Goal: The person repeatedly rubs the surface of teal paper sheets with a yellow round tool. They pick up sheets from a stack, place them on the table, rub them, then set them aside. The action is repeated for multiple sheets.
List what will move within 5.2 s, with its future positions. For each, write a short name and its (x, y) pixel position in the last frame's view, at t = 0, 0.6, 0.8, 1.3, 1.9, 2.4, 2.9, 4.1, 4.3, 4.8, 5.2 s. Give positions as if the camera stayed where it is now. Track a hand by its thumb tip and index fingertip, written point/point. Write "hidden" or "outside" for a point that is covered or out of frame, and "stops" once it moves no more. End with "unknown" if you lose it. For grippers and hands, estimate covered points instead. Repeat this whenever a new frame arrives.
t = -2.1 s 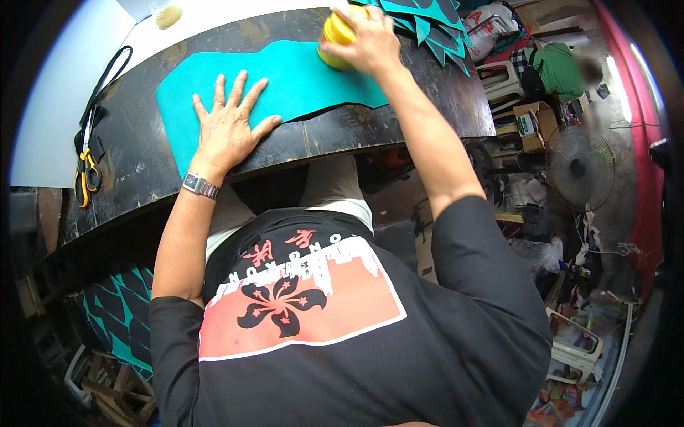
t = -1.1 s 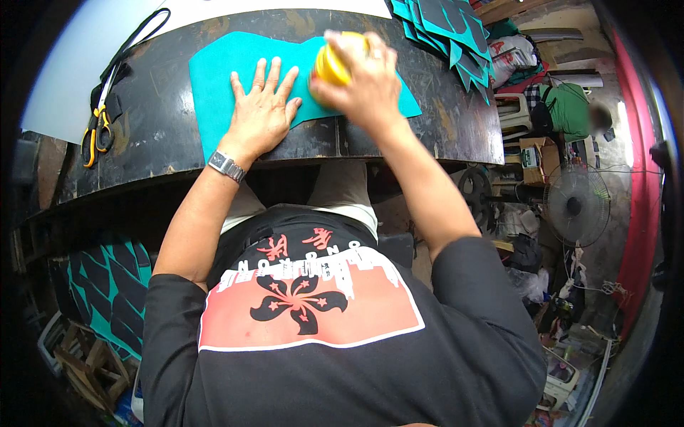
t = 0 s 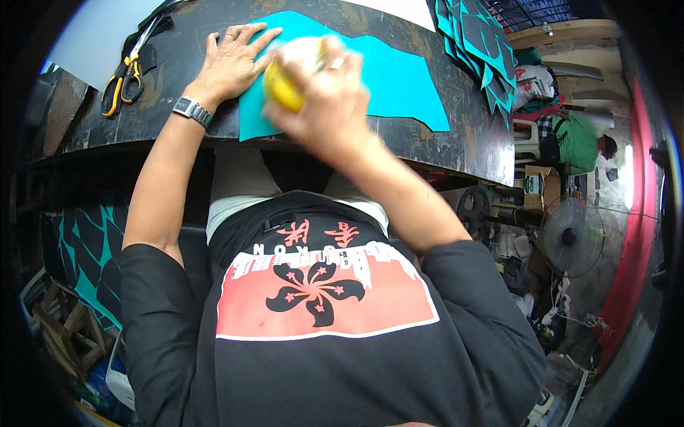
yellow round jar: (291, 79) (227, 111) (337, 88) (399, 81) (239, 11) (382, 36) (303, 67) (363, 97) (371, 53) (446, 119) (431, 57)
left hand: (271, 58)/(275, 31) (264, 64)/(275, 28) (262, 65)/(271, 30) (317, 169)/(334, 136) (327, 176)/(332, 123) (259, 86)/(258, 51) (251, 81)/(254, 50) (276, 97)/(260, 56) (279, 106)/(263, 59) (274, 100)/(254, 54) unknown
right hand: (281, 99)/(283, 46) (232, 149)/(196, 101) (319, 117)/(321, 64) (383, 84)/(411, 47) (225, 36)/outside (361, 38)/(389, 6) (285, 89)/(287, 38) (336, 110)/(352, 58) (346, 66)/(369, 25) (427, 119)/(456, 89) (412, 57)/(439, 32)

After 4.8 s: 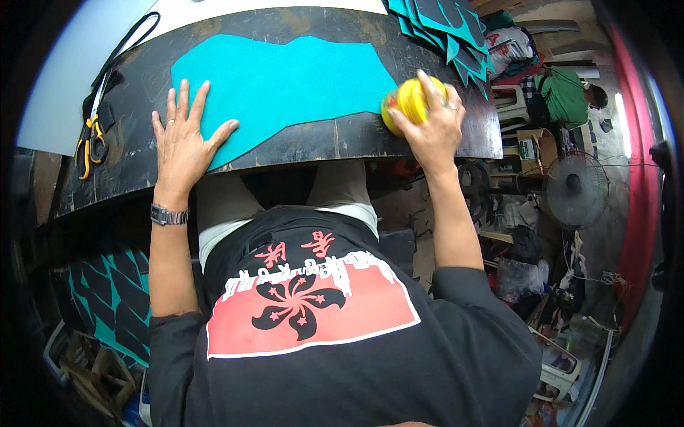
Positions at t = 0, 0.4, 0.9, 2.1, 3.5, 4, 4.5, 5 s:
yellow round jar: (411, 105) (384, 42) (201, 36) (177, 139) (458, 101) stops
narrow teal sheet with black patches: (283, 85) (283, 85) (283, 85) (283, 85) (363, 22) outside (435, 4) (435, 4)
right hand: (391, 108)/(415, 70) (365, 47)/(387, 14) (188, 58)/(186, 22) (193, 171)/(151, 138) (418, 45)/(421, 30) (452, 7)/(468, 1) (446, 11)/(450, 6) (470, 76)/(472, 68)

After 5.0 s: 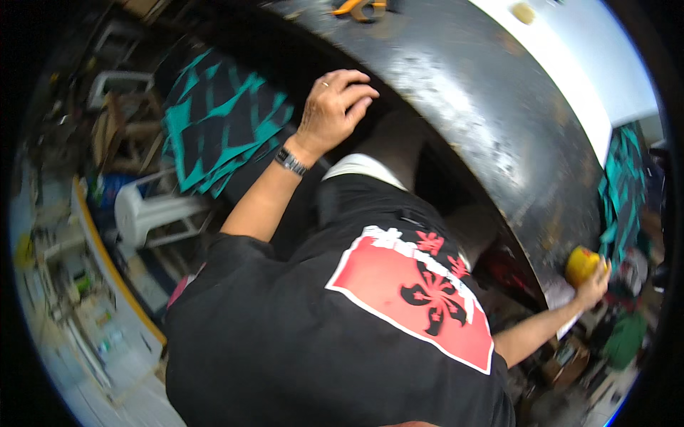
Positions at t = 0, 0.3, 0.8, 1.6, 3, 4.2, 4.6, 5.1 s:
yellow round jar: (584, 267) (584, 267) (584, 267) (582, 266) (517, 49) (583, 207) (470, 49) (565, 178)
squarish teal sheet with black patches: (222, 120) (222, 120) (204, 110) (528, 155) (521, 164) stops
left hand: (362, 102)/(368, 95) (260, 123)/(233, 108) (221, 134)/(221, 124) outside (485, 192)/(507, 168) (434, 227)/(483, 228) (448, 203)/(484, 206) (461, 204)/(496, 215)
right hand: (601, 260)/(606, 256) (606, 256)/(609, 255) (605, 255)/(608, 253) (581, 252)/(605, 255) (496, 48)/(527, 33) (577, 191)/(607, 196) (439, 62)/(481, 27) (548, 166)/(586, 158)

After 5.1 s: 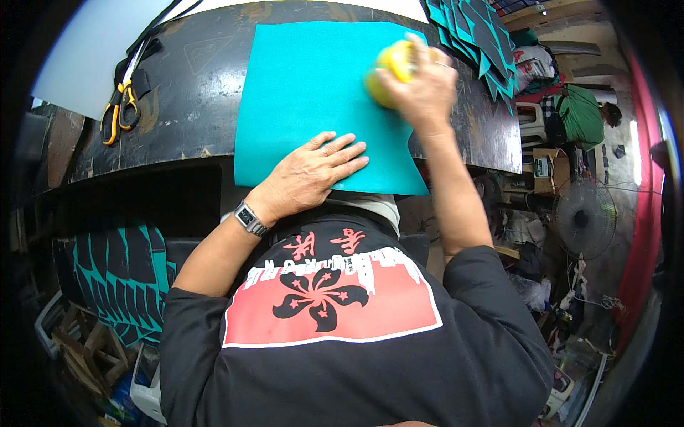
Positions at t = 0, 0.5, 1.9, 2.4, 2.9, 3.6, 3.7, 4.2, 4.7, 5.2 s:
yellow round jar: (391, 74) (369, 77) (292, 43) (396, 77) (277, 84) (324, 32) (325, 39) (370, 48) (418, 159) (426, 59)
left hand: (329, 176)/(364, 156) (329, 192)/(361, 157) (342, 156)/(349, 128) (314, 109)/(324, 98) (263, 44)/(275, 28) (265, 50)/(275, 29) (266, 49)/(276, 27) (305, 76)/(303, 42) (307, 77)/(301, 41) (291, 80)/(296, 48)
right hand: (373, 74)/(402, 34) (349, 87)/(373, 40) (277, 59)/(291, 6) (374, 80)/(407, 39) (270, 109)/(265, 47) (301, 34)/(305, 9) (306, 50)/(314, 9) (356, 56)/(358, 30) (406, 176)/(419, 125) (415, 60)/(430, 29)

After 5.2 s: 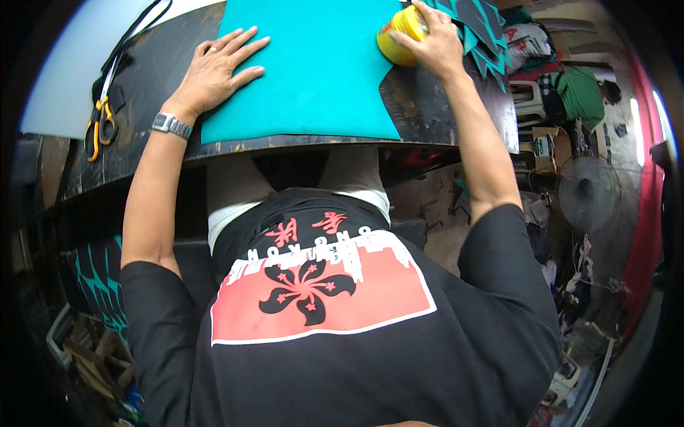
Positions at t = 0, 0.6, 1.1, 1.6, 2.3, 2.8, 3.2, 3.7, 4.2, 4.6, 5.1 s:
yellow round jar: (403, 37) (238, 94) (349, 28) (303, 4) (290, 2) (295, 56) (384, 28) (462, 73) stops
squarish teal sheet with black patches: (308, 66) (308, 66) (308, 66) (308, 66) (308, 66) (308, 66) (308, 66) outside (275, 60) (268, 86) (316, 87)
left hand: (262, 74)/(265, 41) (248, 80)/(257, 43) (292, 164)/(313, 119) (282, 152)/(306, 129) (259, 167)/(290, 135) (251, 165)/(274, 123) (244, 164)/(271, 124) (118, 106)/(124, 81) (177, 117)/(181, 105) (182, 128)/(184, 108) (267, 143)/(261, 116)
right hand: (391, 40)/(404, 5) (242, 125)/(223, 66) (329, 31)/outside (276, 11)/outside (270, 3)/outside (287, 77)/(300, 20) (367, 27)/outside (443, 59)/(504, 45) (415, 97)/(376, 72) (375, 125)/(357, 86) (362, 123)/(370, 96)

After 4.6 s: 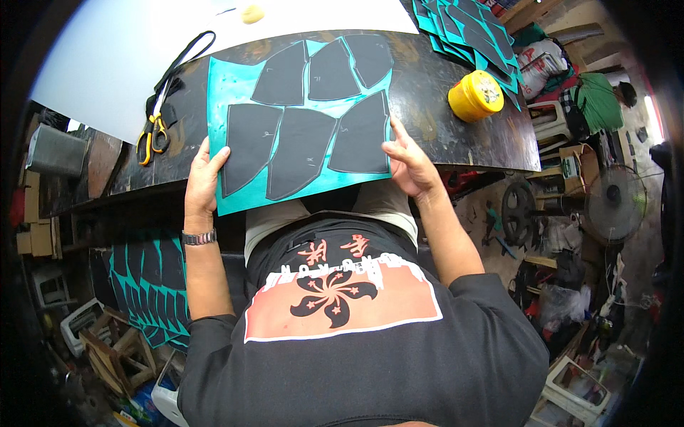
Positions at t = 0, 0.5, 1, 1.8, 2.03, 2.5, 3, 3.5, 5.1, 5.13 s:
yellow round jar: (476, 96) (476, 96) (476, 96) (476, 96) (476, 96) (476, 96) (476, 96) (482, 89) (454, 146) (453, 147)
squarish teal sheet with black patches: (301, 115) (343, 116) (504, 18) (448, 20) stops
rounded teal sheet with black patches: (147, 288) (147, 288) (147, 288) (147, 288) (147, 288) (147, 288) (147, 288) (137, 300) (343, 110) (343, 110)
left hand: (227, 148)/(229, 131) (301, 163)/(297, 141) (299, 149)/(302, 136) (317, 154)/(316, 142) (285, 174)/(285, 162) (192, 247)/(176, 240) (191, 275)/(171, 273) (157, 289)/(150, 282) (278, 114)/(258, 83) (293, 126)/(274, 90)
right hand: (392, 146)/(379, 114) (383, 147)/(390, 123) (530, 54)/(531, 44) unknown

